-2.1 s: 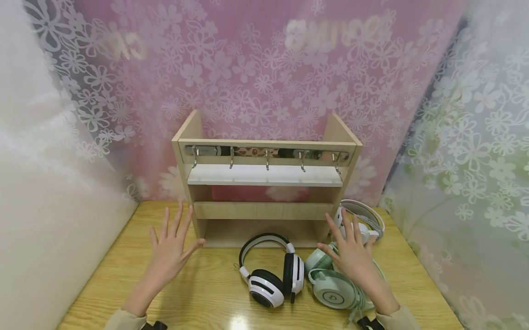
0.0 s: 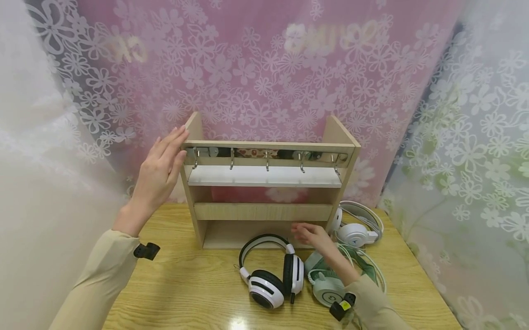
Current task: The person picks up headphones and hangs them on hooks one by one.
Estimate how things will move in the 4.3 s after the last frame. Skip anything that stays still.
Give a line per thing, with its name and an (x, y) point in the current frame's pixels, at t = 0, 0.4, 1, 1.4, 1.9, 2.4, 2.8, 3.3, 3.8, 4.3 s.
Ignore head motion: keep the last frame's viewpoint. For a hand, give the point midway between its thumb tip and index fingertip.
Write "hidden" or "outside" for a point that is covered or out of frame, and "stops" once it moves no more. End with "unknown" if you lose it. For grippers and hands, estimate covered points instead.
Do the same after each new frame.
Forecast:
black and white headphones: (272, 273) (272, 273) (272, 273) (271, 274) (273, 276) (275, 284) (275, 286) (275, 286) (275, 284) (273, 282)
right hand: (300, 226) (297, 230) (290, 233) (289, 235) (287, 233) (282, 236) (281, 240) (283, 241) (284, 239) (286, 236)

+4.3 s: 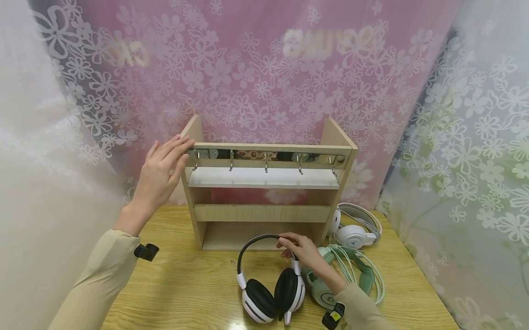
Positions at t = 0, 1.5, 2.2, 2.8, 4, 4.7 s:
black and white headphones: (271, 282) (256, 263) (249, 253) (240, 247) (219, 233) (206, 221)
right hand: (284, 237) (279, 224) (274, 214) (268, 210) (247, 193) (237, 184)

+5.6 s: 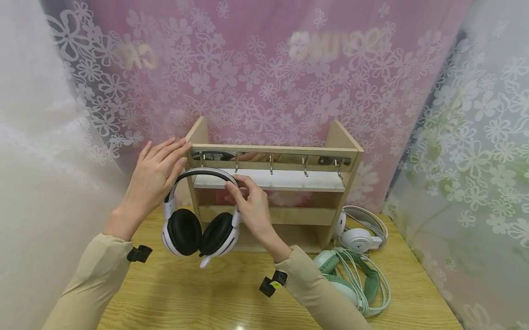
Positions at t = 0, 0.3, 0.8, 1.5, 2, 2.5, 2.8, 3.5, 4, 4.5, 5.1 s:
black and white headphones: (201, 218) (200, 216) (203, 213) (206, 209) stops
right hand: (233, 180) (232, 180) (231, 177) (232, 175) (235, 179) (244, 183) (257, 183) (285, 186) (307, 194) (335, 202) (359, 217)

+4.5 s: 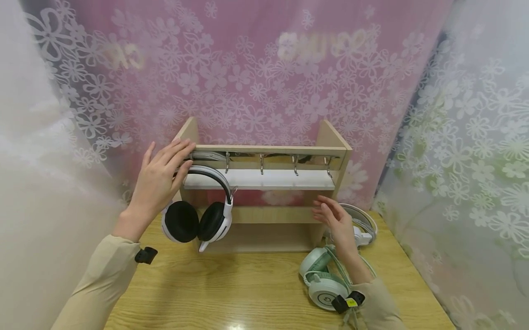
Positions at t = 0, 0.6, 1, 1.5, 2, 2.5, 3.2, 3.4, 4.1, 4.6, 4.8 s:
right hand: (326, 200) (349, 215) (361, 228) (376, 242) (388, 263) (381, 278) (382, 280) (381, 278) (383, 256) (376, 243) (371, 239)

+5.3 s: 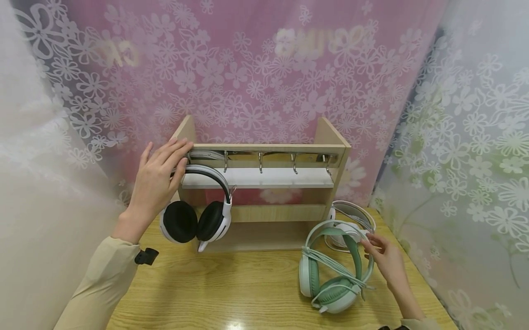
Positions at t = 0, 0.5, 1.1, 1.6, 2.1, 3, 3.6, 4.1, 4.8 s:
mint green headphones: (335, 269) (334, 268) (332, 268) (330, 267) (331, 267) (315, 246) (304, 239) (291, 235) (278, 228)
right hand: (368, 236) (367, 238) (365, 241) (361, 238) (363, 236) (349, 216) (338, 208) (327, 201) (314, 193)

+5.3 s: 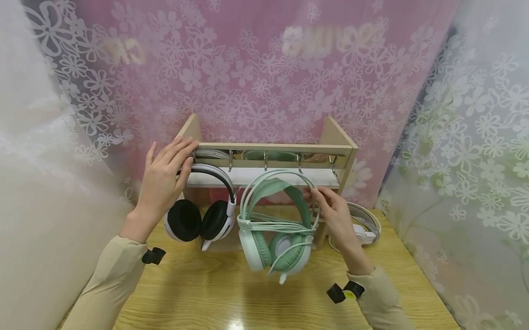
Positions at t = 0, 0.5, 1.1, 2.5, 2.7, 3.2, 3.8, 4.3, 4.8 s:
mint green headphones: (277, 225) (274, 220) (271, 217) (269, 212) stops
right hand: (314, 191) (311, 187) (306, 185) (308, 188) (310, 190) (311, 194) (317, 196) (335, 198) (353, 203)

